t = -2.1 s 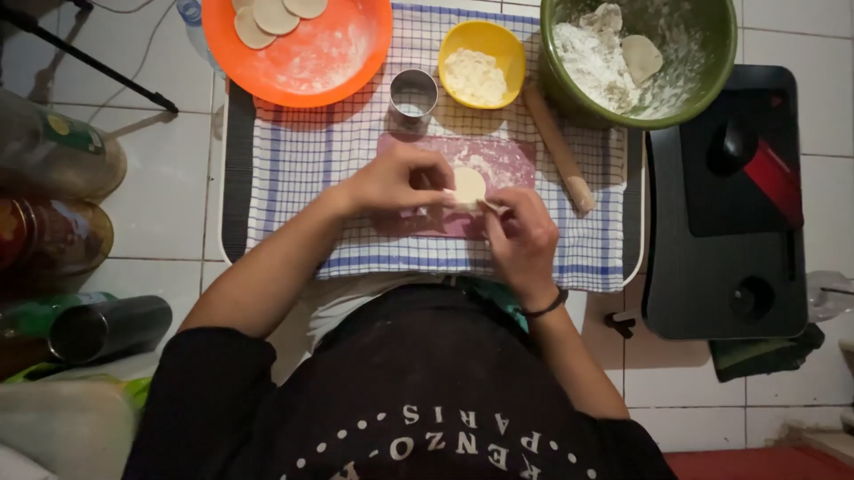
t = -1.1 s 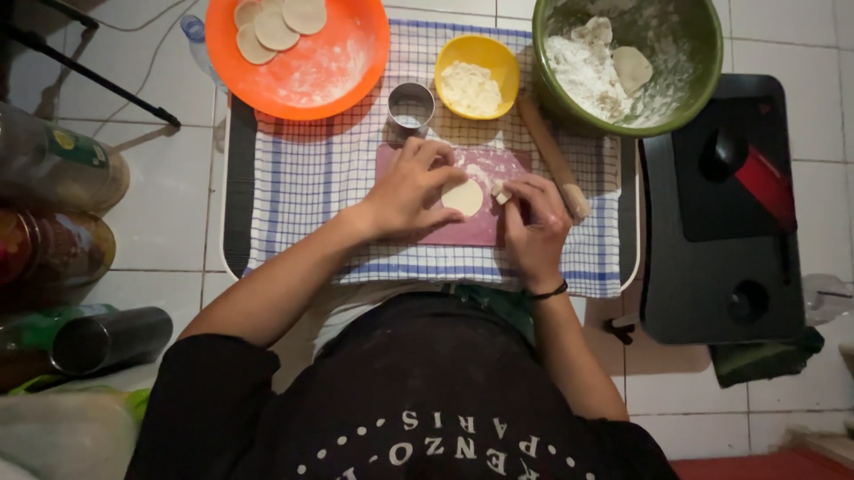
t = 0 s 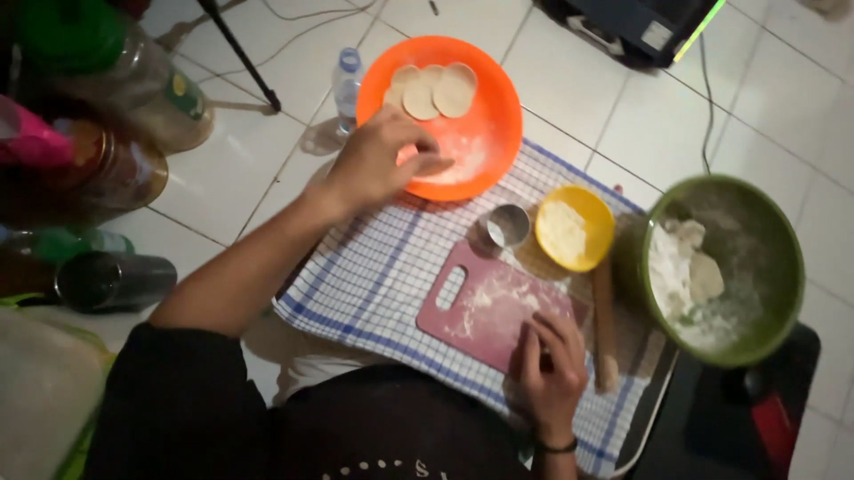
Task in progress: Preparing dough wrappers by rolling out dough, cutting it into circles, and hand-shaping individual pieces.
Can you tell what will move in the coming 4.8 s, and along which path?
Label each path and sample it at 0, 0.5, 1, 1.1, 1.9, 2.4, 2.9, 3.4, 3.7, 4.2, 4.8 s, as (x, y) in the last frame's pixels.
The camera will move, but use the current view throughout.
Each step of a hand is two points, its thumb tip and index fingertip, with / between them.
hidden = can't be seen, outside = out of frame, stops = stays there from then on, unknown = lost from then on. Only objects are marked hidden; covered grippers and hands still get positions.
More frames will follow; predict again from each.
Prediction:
round dough wrapper: (430, 165) (407, 124) (339, 117) stops
small dough scrap: hidden hidden (516, 302) (512, 312) hidden hidden hidden (555, 333) (548, 338) stops
left hand: (441, 164)/(431, 160) (406, 91)/(400, 85) (462, 282)/(479, 270) (484, 313)/(506, 298) (528, 329)/(537, 321) (550, 345)/(545, 340) (569, 335)/(568, 328) (555, 342)/(564, 327) (553, 341)/(552, 333) stops
right hand: (528, 337)/(528, 324) (522, 321)/(524, 310) (507, 330)/(525, 309) (513, 337)/(521, 317) (542, 334)/(549, 330) (581, 355)/(577, 340) (711, 304)/(714, 290) (705, 280)/(693, 258) (677, 263)/(674, 254) (687, 256)/(689, 255) (693, 262)/(698, 253)

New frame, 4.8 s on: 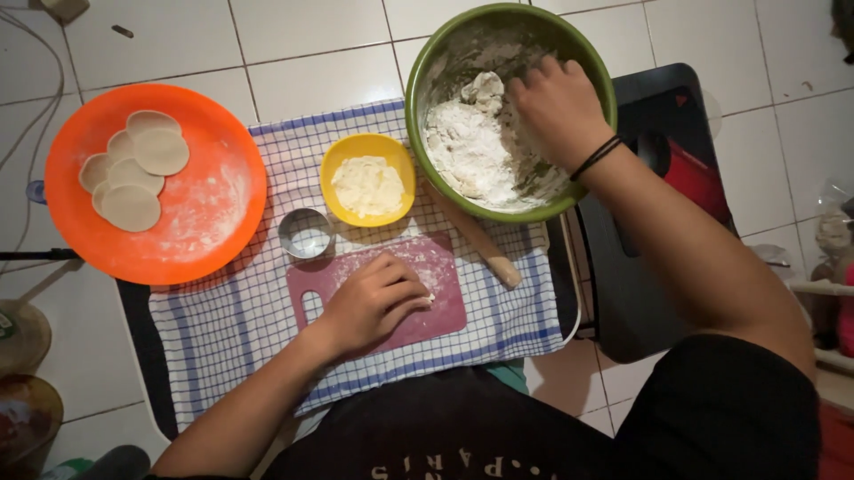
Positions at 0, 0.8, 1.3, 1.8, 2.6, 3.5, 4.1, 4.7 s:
small dough scrap: (428, 299) (430, 301) (411, 299) stops
left hand: (424, 305)/(424, 299) (428, 310)/(427, 298) (448, 231)/(457, 212) (485, 211)/(477, 197) (484, 211)/(479, 203) (481, 223)/(477, 207) stops
right hand: (527, 100)/(527, 87) (523, 118)/(518, 110) (523, 137)/(521, 152) (504, 144)/(519, 150) (503, 139)/(502, 135) (458, 138)/(457, 112) (447, 143)/(438, 119) (445, 121)/(440, 112)

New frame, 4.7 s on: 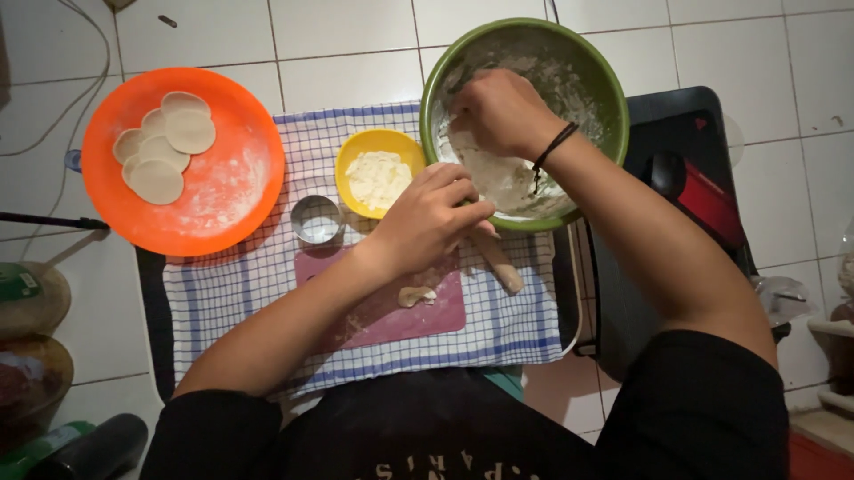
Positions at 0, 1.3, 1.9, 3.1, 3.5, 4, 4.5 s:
left hand: (491, 225)/(485, 210) (490, 225)/(485, 211) (490, 225)/(484, 211) (491, 224)/(485, 211) (495, 222)/(490, 211) (493, 223)/(485, 210) (465, 239)/(470, 213)
right hand: (463, 122)/(459, 114) (467, 115)/(465, 104) (456, 136)/(448, 110) (505, 157)/(491, 132) (492, 164)/(499, 154) (523, 132)/(519, 117) (528, 166)/(522, 148)

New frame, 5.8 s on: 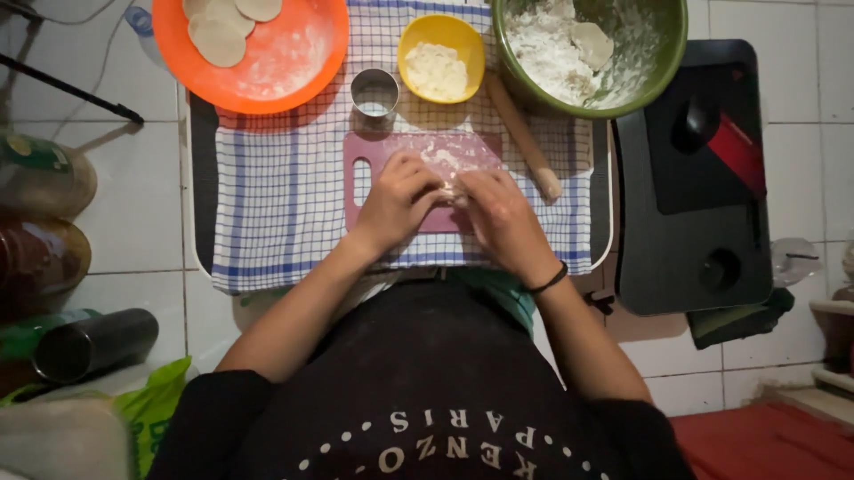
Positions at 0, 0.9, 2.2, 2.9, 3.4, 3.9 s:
small dough scrap: (450, 195) (450, 186) (432, 156) (461, 149) (482, 144) (472, 149)
left hand: (449, 193)/(443, 187) (448, 192)/(454, 181) (433, 157)/(435, 152) (422, 143)/(424, 139) (412, 135)/(418, 131) (384, 116)/(372, 105)
right hand: (464, 200)/(453, 181) (458, 206)/(446, 190) (435, 151)/(426, 125) (516, 116)/(489, 178) (458, 149)/(472, 110) (456, 154)/(464, 108)

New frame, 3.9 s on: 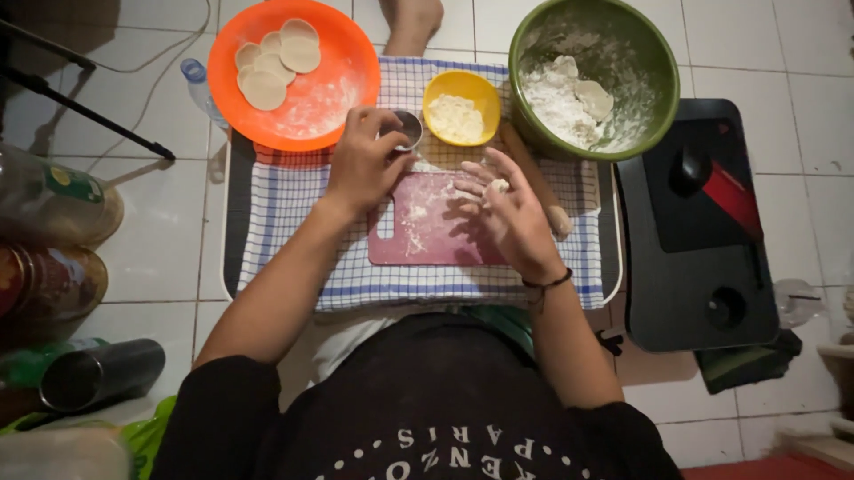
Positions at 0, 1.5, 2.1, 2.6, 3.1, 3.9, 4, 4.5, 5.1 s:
small dough scrap: (499, 185) hidden (524, 218) (504, 188) (498, 181) (490, 171) (484, 168) (454, 180) (462, 190)
left hand: (414, 157)/(405, 147) (480, 223)/(482, 203) (449, 180)/(458, 169) (449, 178)/(458, 164) (446, 176)/(457, 168) (445, 175)/(456, 170) (447, 177)/(456, 165) (460, 190)/(456, 168) (464, 200)/(461, 177)
right hand: (486, 189)/(491, 149) (488, 186)/(475, 156) (570, 181)/(522, 225) (515, 187)/(521, 147) (507, 185)/(494, 160) (519, 181)/(512, 148) (527, 177)/(511, 147) (534, 178)/(489, 151) (473, 190)/(450, 169)

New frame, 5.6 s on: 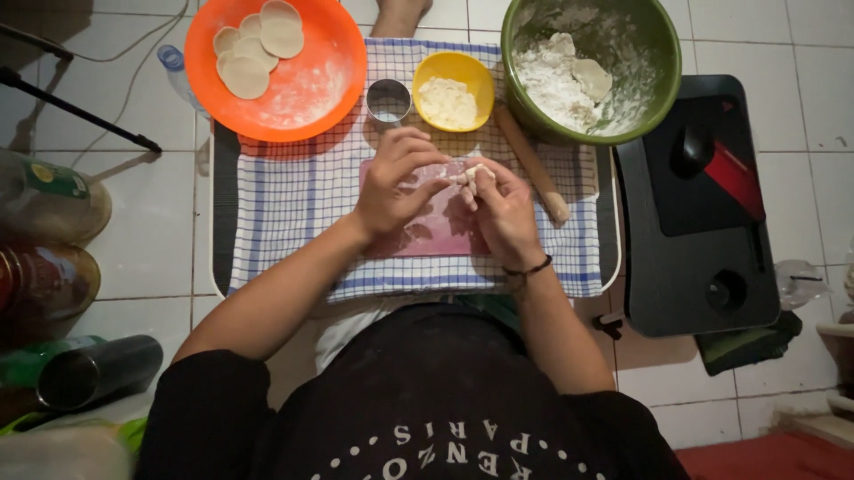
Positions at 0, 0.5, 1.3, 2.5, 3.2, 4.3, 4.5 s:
small dough scrap: (476, 176) (465, 175) (471, 199) (455, 192) (471, 193) (458, 179) (456, 182)
left hand: (452, 183)/(449, 160) (448, 172)/(449, 157) (441, 166)/(445, 159) (440, 164)/(444, 160) (440, 165)/(443, 161) (453, 189)/(446, 168) (451, 190)/(446, 174)
right hand: (478, 174)/(464, 164) (479, 190)/(466, 152) (480, 186)/(463, 186) (474, 187)/(451, 164) (484, 180)/(461, 175) (481, 176)/(468, 168) (475, 179)/(454, 162)

